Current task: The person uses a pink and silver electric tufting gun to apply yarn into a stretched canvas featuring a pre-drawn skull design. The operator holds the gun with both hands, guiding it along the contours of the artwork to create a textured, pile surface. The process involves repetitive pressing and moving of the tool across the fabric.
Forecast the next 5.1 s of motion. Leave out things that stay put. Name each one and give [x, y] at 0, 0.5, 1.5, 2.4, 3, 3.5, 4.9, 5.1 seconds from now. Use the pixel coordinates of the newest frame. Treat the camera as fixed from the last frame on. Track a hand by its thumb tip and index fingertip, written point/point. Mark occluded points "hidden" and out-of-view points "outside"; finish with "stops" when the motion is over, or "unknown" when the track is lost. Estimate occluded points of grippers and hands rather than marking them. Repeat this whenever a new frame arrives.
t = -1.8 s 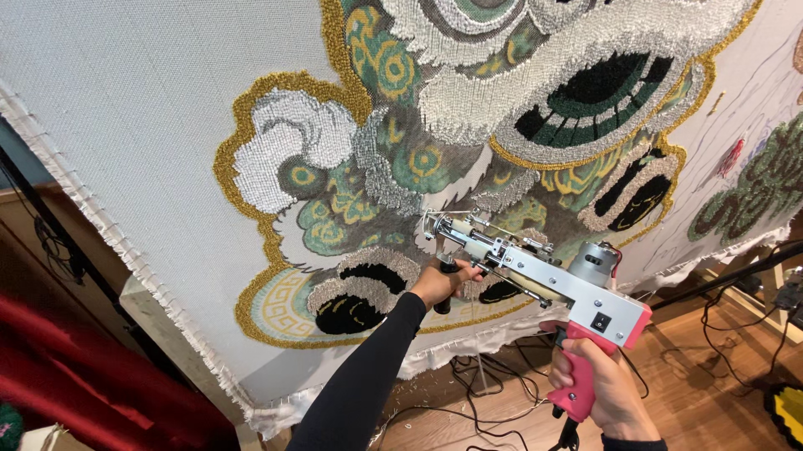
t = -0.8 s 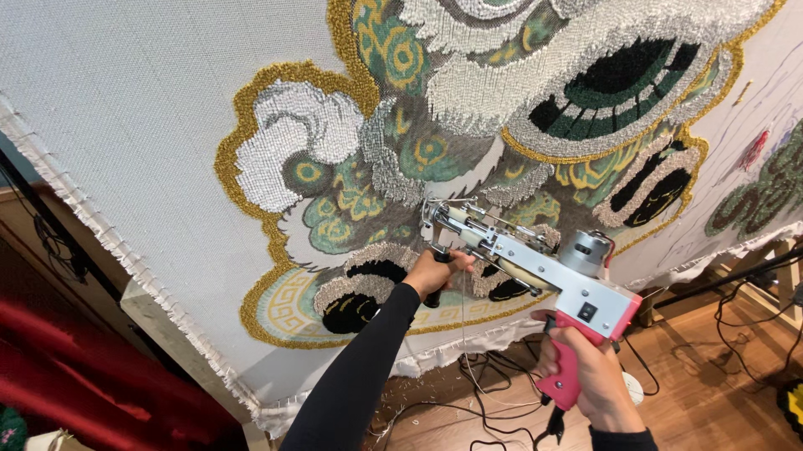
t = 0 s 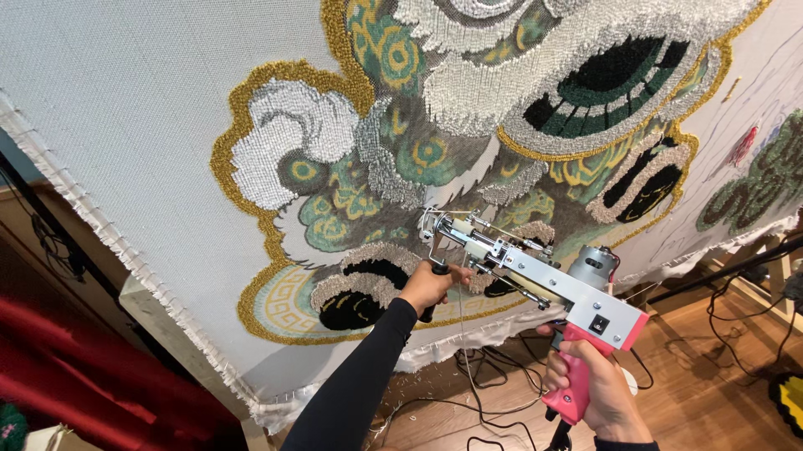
pink and silver tufting gun: [550, 279] [538, 268] [503, 254] [499, 253] [497, 248] [499, 242] [568, 277] [555, 276]
white yarn strand: [463, 341] [458, 334] [444, 322] [606, 310] [611, 305] [613, 306] [475, 339] [468, 339]
left hand: [464, 270]/[468, 276] [457, 262]/[455, 270] [438, 253]/[440, 261] [432, 240]/[431, 249] [438, 232]/[438, 239] [438, 222]/[440, 227] [484, 263]/[489, 267] [476, 270]/[481, 275]
right hand: [565, 344]/[541, 333] [550, 329]/[527, 319] [501, 315]/[489, 303] [493, 310]/[485, 307] [497, 306]/[492, 301] [500, 303]/[497, 300] [585, 345]/[562, 329] [572, 345]/[551, 329]

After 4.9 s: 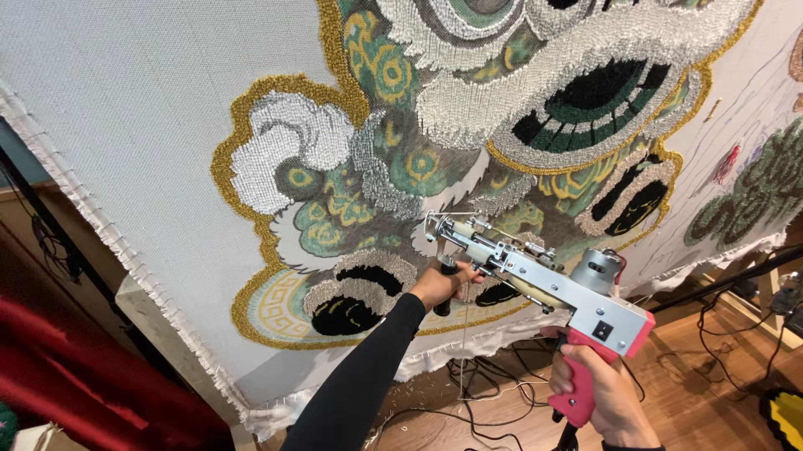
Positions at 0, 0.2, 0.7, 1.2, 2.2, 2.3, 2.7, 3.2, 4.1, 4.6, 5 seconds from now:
pink and silver tufting gun: [552, 283] [540, 283] [530, 274] [511, 262] [501, 260] [501, 259] [494, 255] [493, 255] [512, 251] [569, 272] [550, 285]
white yarn strand: [464, 345] [457, 344] [445, 341] [433, 332] [445, 314] [446, 314] [445, 312] [444, 311] [468, 313] [486, 329] [477, 348]
left hand: [473, 270]/[478, 274] [466, 277]/[470, 283] [455, 271]/[459, 276] [438, 262]/[440, 271] [438, 249]/[438, 258] [438, 247]/[439, 255] [436, 242]/[438, 245] [438, 234]/[440, 238] [455, 238]/[453, 238] [489, 256]/[485, 257] [476, 275]/[473, 271]
right hand: [566, 348]/[546, 334] [554, 348]/[535, 334] [542, 335]/[522, 325] [515, 318]/[499, 310] [500, 313]/[491, 315] [500, 313]/[492, 313] [496, 311]/[491, 309] [500, 309]/[495, 303] [522, 312]/[512, 296] [584, 343]/[565, 322] [567, 349]/[553, 339]

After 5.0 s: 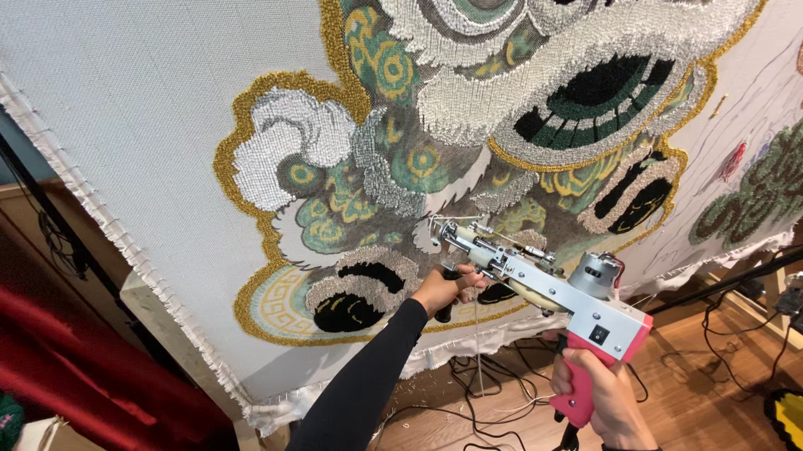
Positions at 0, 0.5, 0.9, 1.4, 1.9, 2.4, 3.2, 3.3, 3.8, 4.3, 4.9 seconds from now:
pink and silver tufting gun: [552, 286] [540, 280] [522, 265] [499, 254] [489, 257] [488, 250] [495, 239] [502, 241] [561, 257] [604, 245] [499, 203]
white yarn strand: [478, 348] [470, 342] [462, 332] [459, 327] [451, 319] [596, 312] [606, 308] [609, 307] [480, 312] [503, 328] [488, 280]
left hand: [477, 275]/[475, 271] [468, 269]/[468, 278] [458, 265]/[462, 269] [437, 255]/[423, 261] [399, 250]/[393, 247] [400, 243]/[395, 239] [404, 233]/[398, 231] [423, 235]/[416, 233] [489, 246]/[488, 256] [498, 255]/[504, 264] [429, 240]/[434, 239]
right hand: [568, 351]/[555, 341] [554, 344]/[536, 330] [535, 325]/[522, 315] [504, 311]/[496, 301] [489, 312]/[484, 313] [488, 304]/[483, 301] [493, 293]/[489, 289] [502, 298]/[496, 290] [582, 324]/[578, 321] [721, 286]/[621, 267] [586, 332]/[594, 333]

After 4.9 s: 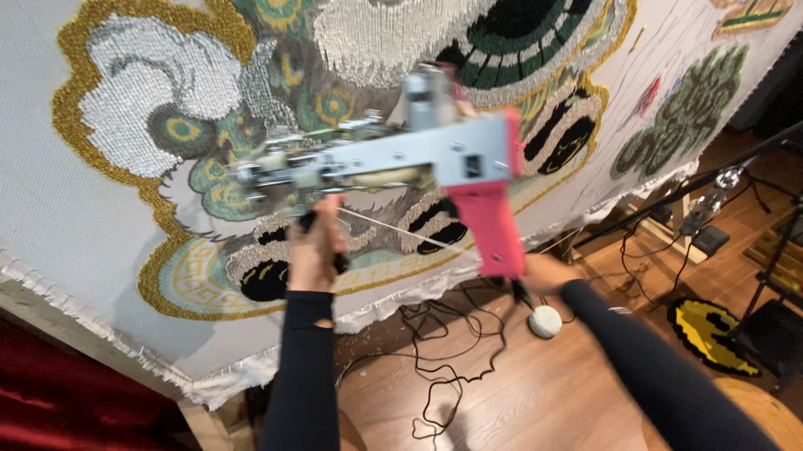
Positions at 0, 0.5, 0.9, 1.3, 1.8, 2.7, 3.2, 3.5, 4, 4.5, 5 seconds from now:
pink and silver tufting gun: [408, 154] [399, 223] [418, 272] [403, 282] [435, 238] [480, 245] [479, 251] [473, 242] [477, 232] [470, 226] [458, 216]
white yarn strand: [420, 237] [538, 246] [551, 236] [559, 230] [435, 343] [400, 336] [431, 340] [383, 331] [389, 320] [391, 306] [388, 296]
left hand: [331, 202]/[340, 200] [337, 255]/[334, 268] [353, 291]/[350, 299] [339, 300]/[338, 306] [365, 276]/[368, 274] [396, 273]/[396, 283] [395, 278]/[392, 284] [397, 259]/[383, 267] [394, 237]/[379, 245] [388, 234]/[373, 246] [378, 224]/[360, 241]
right hand: [511, 280]/[518, 280] [646, 109]/[644, 93] unknown

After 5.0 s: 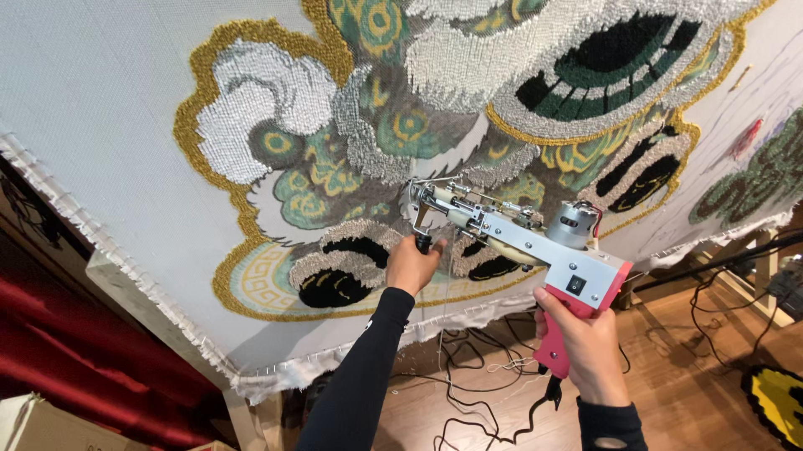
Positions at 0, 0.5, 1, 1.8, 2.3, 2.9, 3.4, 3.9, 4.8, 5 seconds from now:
pink and silver tufting gun: [529, 243] [488, 245] [480, 237] [475, 235] [479, 223] [542, 238] [550, 260] [533, 252] [497, 228] [492, 227]
white yarn strand: [445, 313] [439, 306] [431, 306] [434, 300] [437, 289] [446, 302] [459, 318] [437, 317] [422, 305] [421, 308]
left hand: [444, 242]/[424, 256] [407, 223]/[396, 228] [390, 216]/[384, 216] [392, 209]/[383, 209] [393, 198]/[383, 200] [467, 226]/[467, 226] [473, 249]/[472, 256] [455, 250]/[454, 256] [434, 225]/[431, 231] [424, 225]/[421, 230]
right hand: [539, 294]/[544, 294] [488, 291]/[493, 290] [472, 288]/[475, 290] [476, 286]/[474, 283] [481, 279]/[478, 274] [556, 310]/[542, 293] [567, 330]/[550, 314] [545, 315]/[530, 304] [499, 287]/[488, 277] [493, 285]/[486, 281]

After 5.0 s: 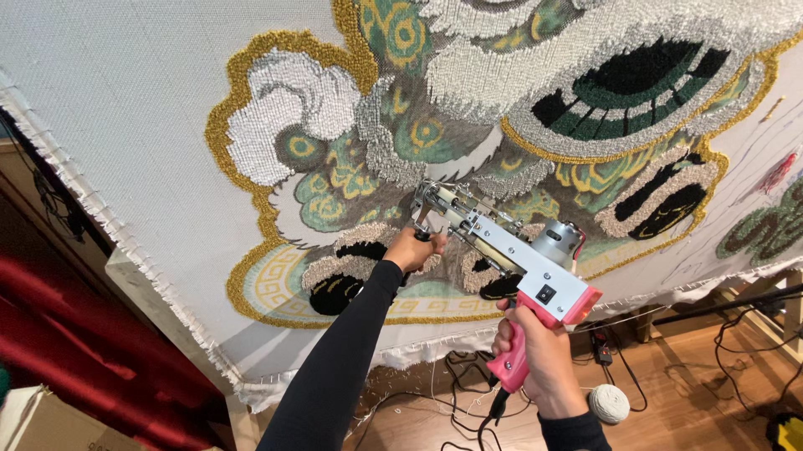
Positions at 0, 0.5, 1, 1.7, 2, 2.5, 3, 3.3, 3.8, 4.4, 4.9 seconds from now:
pink and silver tufting gun: [512, 251] [509, 247] [512, 241] [553, 256] [595, 277] [571, 280] [561, 277] [559, 274] [574, 282] [563, 277] [549, 265]
white yarn strand: [434, 326] [450, 308] [453, 309] [464, 321] [482, 330] [482, 336] [468, 337] stops
left hand: [443, 242]/[439, 247] [446, 230]/[439, 240] [449, 220]/[441, 231] [479, 238]/[477, 236] [502, 252]/[495, 256] [492, 268]/[488, 260] [487, 267]/[479, 257] [485, 266]/[478, 257] [493, 272]/[489, 263] [483, 267]/[480, 259] [475, 259]/[471, 255]
right hand: [510, 310]/[503, 306] [509, 308]/[502, 301] [512, 302]/[509, 298] [563, 325]/[547, 306] [607, 352]/[584, 331] [585, 353]/[563, 337] [573, 346]/[553, 331] [570, 343]/[550, 329] [590, 353]/[567, 339] [577, 345]/[555, 333] [558, 329]/[538, 318]

